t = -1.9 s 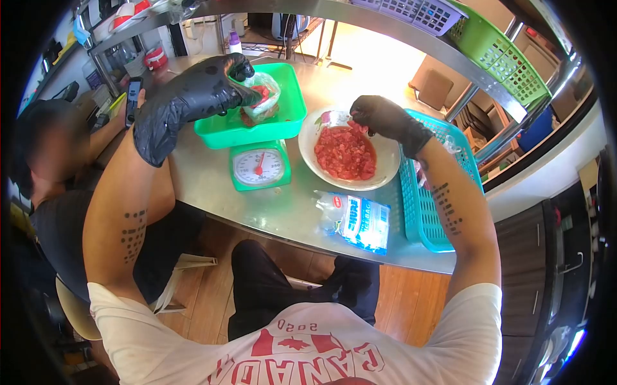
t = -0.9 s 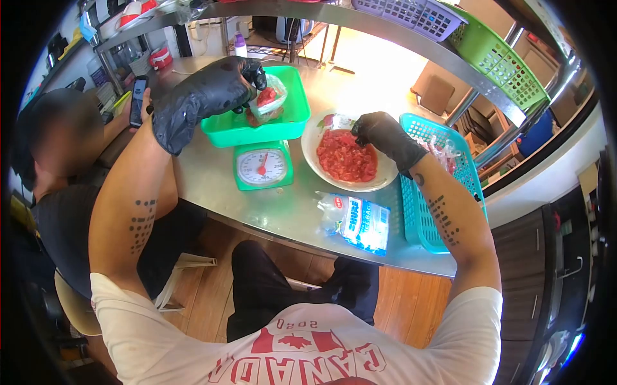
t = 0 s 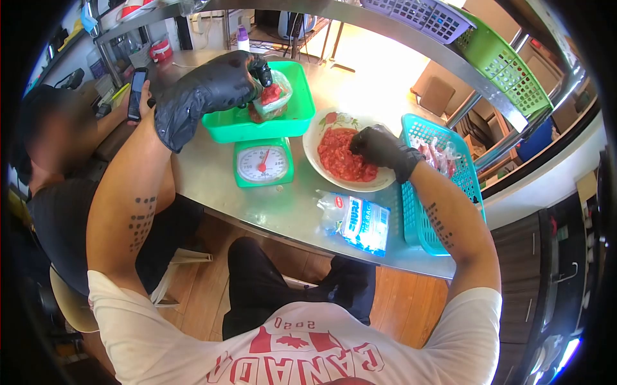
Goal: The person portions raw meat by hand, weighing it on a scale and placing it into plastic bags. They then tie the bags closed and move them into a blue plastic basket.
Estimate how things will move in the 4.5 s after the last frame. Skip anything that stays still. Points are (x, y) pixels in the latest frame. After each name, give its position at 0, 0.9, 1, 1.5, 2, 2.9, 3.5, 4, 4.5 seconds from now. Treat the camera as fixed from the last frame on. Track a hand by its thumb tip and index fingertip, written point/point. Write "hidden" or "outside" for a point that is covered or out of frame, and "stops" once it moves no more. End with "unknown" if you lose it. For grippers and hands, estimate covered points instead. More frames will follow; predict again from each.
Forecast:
handful of chopped raw meat: hidden hidden hidden (359, 151) (366, 122) (378, 123) (367, 72) (271, 74) hidden
left hand: (252, 91)/(255, 82) (251, 96)/(255, 78) (254, 97)/(260, 84) (257, 88)/(264, 83) (259, 89)/(263, 81) (264, 83)/(267, 78) (266, 80)/(269, 74) (254, 84)/(262, 74) (248, 76)/(254, 72)
right hand: (360, 150)/(352, 148) (362, 164)/(358, 152) (364, 156)/(358, 145) (358, 161)/(355, 147) (370, 123)/(360, 120) (379, 132)/(377, 128) (365, 78)/(362, 73) (284, 71)/(282, 71) (262, 80)/(259, 80)

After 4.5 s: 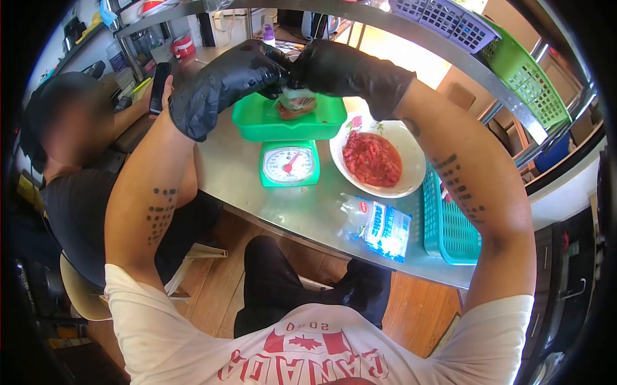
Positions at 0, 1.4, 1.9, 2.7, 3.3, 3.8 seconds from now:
left hand: (280, 76)/(285, 72) (293, 83)/(297, 65) (289, 76)/(290, 55) (291, 65)/(291, 40) (289, 66)/(290, 37) (293, 68)/(286, 38)
right hand: (294, 81)/(290, 81) (372, 161)/(366, 154) (380, 161)/(371, 150) (387, 153)/(383, 152) (398, 165)/(388, 160) (401, 171)/(399, 170)

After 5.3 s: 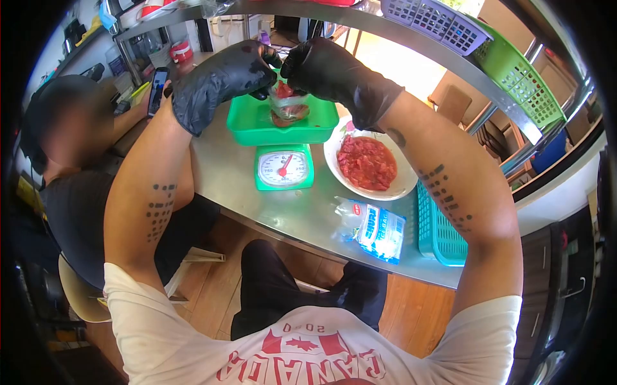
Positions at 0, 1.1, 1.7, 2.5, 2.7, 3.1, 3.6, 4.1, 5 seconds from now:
clear plastic bag of raw meat: (289, 106) (290, 107) (290, 106) (290, 105) (290, 104) (295, 102) (291, 108) (381, 148) (470, 203)
left hand: (275, 78)/(280, 67) (303, 40)/(304, 28) (297, 86)/(279, 68) (292, 86)/(271, 74) (287, 91)/(270, 76) (290, 78)/(279, 73) (311, 43)/(306, 40) (468, 47)/(464, 46) (506, 172)/(503, 169)
right hand: (280, 74)/(288, 80) (392, 99)/(396, 97) (390, 136)/(381, 129) (385, 140)/(382, 137) (406, 86)/(416, 91) (409, 122)/(405, 113) (408, 136)/(398, 123) (514, 89)/(486, 70) (517, 169)/(515, 172)

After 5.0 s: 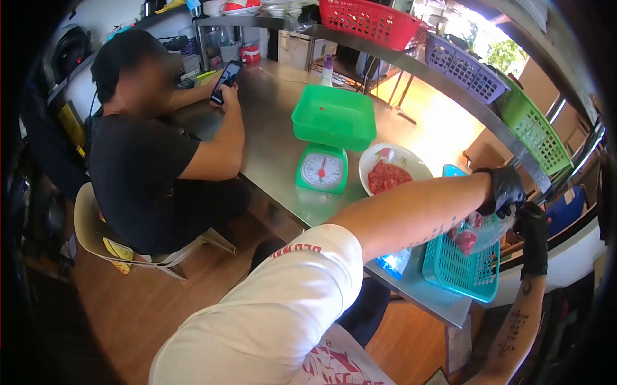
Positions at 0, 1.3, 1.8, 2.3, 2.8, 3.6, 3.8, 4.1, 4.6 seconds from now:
clear plastic bag of raw meat: (474, 235) (474, 225) (463, 225) (463, 224) (458, 233) (491, 246) (487, 248) (485, 256) (497, 214)
left hand: (510, 208)/(509, 207) (499, 184)/(498, 182) (484, 188)/(489, 187) (481, 188)/(484, 187) (497, 199)/(497, 192) (498, 249)/(498, 240) (498, 247)/(497, 246) (489, 264)/(490, 260) (511, 213)/(520, 202)
right hand: (521, 207)/(519, 211) (519, 193)/(518, 192) (521, 187)/(521, 189) (515, 194)/(514, 189) (503, 209)/(500, 199) (535, 185)/(529, 181) (544, 183)/(537, 182) (542, 184)/(536, 180) (491, 241)/(501, 221)

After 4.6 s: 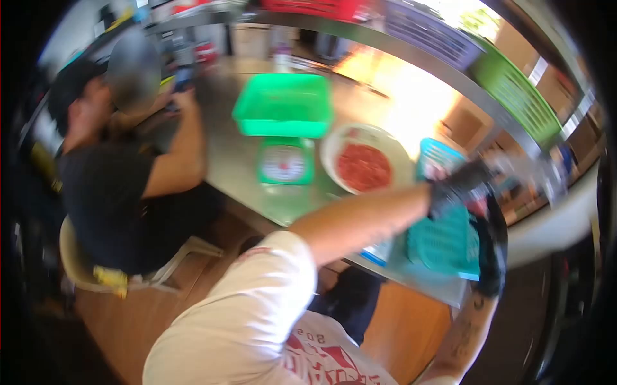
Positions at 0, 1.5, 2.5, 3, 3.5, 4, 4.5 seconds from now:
clear plastic bag of raw meat: (484, 191) (481, 189) (484, 202) (475, 239) (477, 234) (469, 234) (508, 214)
left hand: (501, 189)/(510, 176) (491, 189)/(494, 182) (482, 186)/(474, 175) (490, 244)/(482, 235) (478, 233)/(493, 230) (479, 228)/(483, 230) (483, 197)/(483, 193)
right hand: (481, 220)/(490, 196) (495, 196)/(490, 184) (513, 184)/(500, 179) (517, 202)/(507, 190) (507, 194)/(493, 185) (503, 171)/(486, 179) (488, 185)/(479, 183)

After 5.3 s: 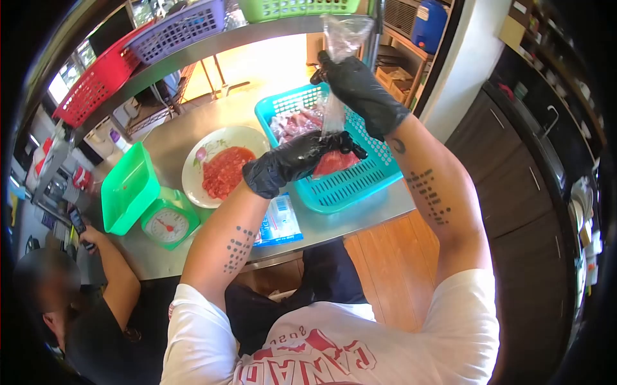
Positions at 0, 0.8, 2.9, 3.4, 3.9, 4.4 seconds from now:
clear plastic bag of raw meat: (334, 154) (336, 146) (355, 142) (334, 115) stops
left hand: (342, 142)/(355, 150) (334, 118)/(353, 127) (348, 137)/(355, 140) (318, 103)/(335, 108) (333, 110)/(357, 112) (328, 106)/(349, 114)
right hand: (319, 64)/(318, 75) (336, 47)/(326, 79) (339, 117)/(341, 109) (378, 107)/(376, 108) (341, 130)/(350, 127) (343, 136)/(345, 130)

